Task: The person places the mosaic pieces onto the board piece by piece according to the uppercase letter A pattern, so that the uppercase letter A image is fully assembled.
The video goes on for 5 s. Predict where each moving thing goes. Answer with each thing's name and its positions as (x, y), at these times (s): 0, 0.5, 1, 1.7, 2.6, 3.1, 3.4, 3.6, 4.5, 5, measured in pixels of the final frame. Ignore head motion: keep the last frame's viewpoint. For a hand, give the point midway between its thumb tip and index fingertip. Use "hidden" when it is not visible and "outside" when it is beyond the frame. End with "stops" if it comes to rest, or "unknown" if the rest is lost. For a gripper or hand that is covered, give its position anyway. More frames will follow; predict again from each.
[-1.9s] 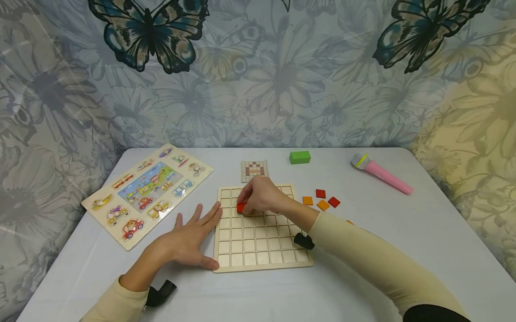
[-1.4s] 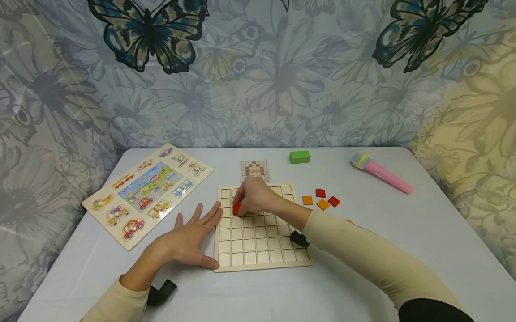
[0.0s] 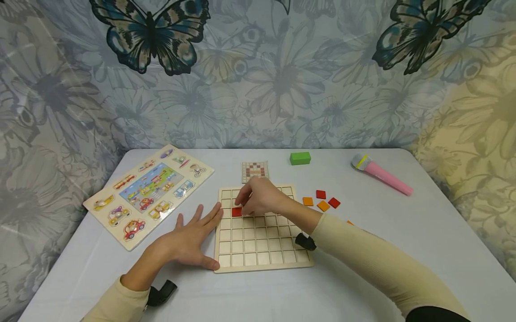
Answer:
red square mosaic tile: (321, 194) (321, 194) (321, 194) (321, 194) (322, 194) (320, 193) (320, 191) (320, 190) (308, 196) (297, 203)
right hand: (247, 211) (268, 199) (295, 190) (321, 184) (329, 195) (328, 195) (329, 194) (328, 193) (316, 198) (305, 204)

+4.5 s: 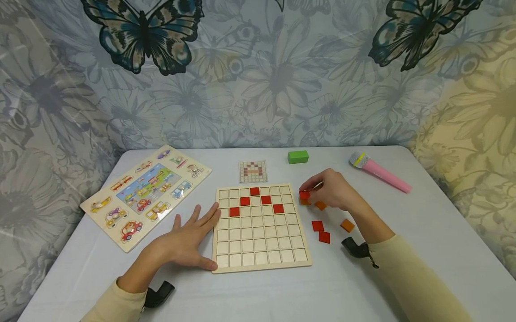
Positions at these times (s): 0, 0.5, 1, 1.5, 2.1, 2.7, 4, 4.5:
red square mosaic tile: (305, 195) (294, 202) (284, 208) (282, 212) (280, 218) stops
right hand: (313, 196) (302, 203) (295, 210) (293, 214) (290, 221) (290, 220) (289, 220) (299, 206)

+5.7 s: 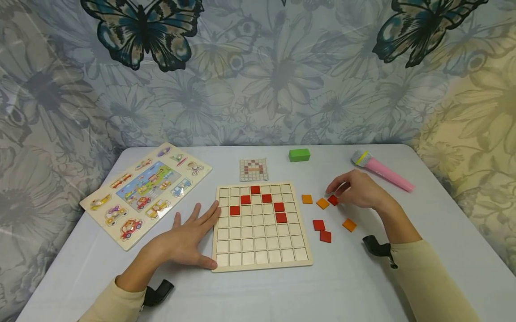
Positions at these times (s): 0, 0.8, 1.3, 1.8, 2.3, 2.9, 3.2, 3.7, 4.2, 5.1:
red square mosaic tile: (333, 200) (332, 199) (332, 199) (332, 199) (329, 197) (310, 197) (299, 198) (279, 203) (259, 211) (236, 218)
right hand: (341, 198) (340, 201) (340, 200) (339, 200) (335, 199) (318, 199) (306, 200) (287, 206) (266, 214) (245, 221)

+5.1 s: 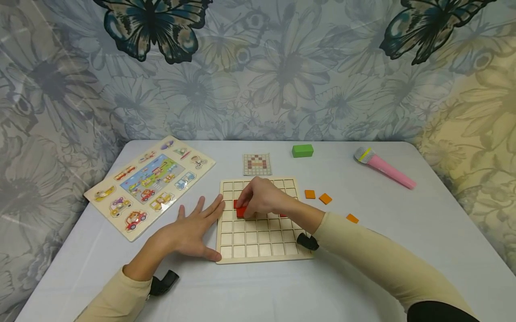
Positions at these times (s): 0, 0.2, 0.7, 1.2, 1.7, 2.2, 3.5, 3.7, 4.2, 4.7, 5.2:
right hand: (249, 215) (248, 216) (245, 217) (246, 216) (256, 202) (285, 197) (332, 218) (332, 219) (331, 219) (325, 217) (327, 216)

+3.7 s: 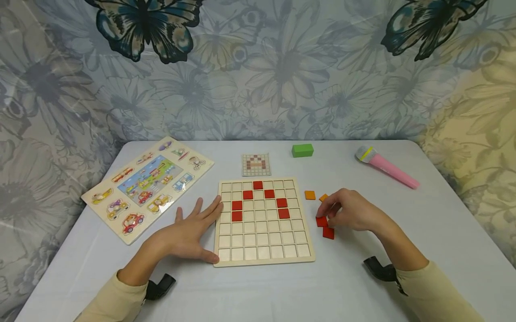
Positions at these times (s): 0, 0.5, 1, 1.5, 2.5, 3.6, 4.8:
red square mosaic tile: (322, 221) (321, 220) (319, 217) (320, 215) (309, 217) (288, 223) (285, 225)
right hand: (333, 221) (331, 221) (325, 219) (327, 218) (313, 220) (296, 225) (292, 226)

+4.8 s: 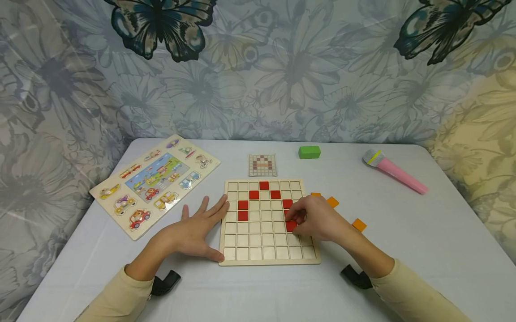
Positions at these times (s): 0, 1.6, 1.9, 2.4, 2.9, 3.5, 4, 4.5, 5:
red square mosaic tile: hidden (335, 236) (335, 236) (335, 236) (335, 235) (332, 234) (322, 229) (303, 229) (285, 226)
right hand: (298, 227) (342, 238) (343, 240) (343, 240) (343, 239) (341, 236) (329, 232) (309, 232) (294, 229)

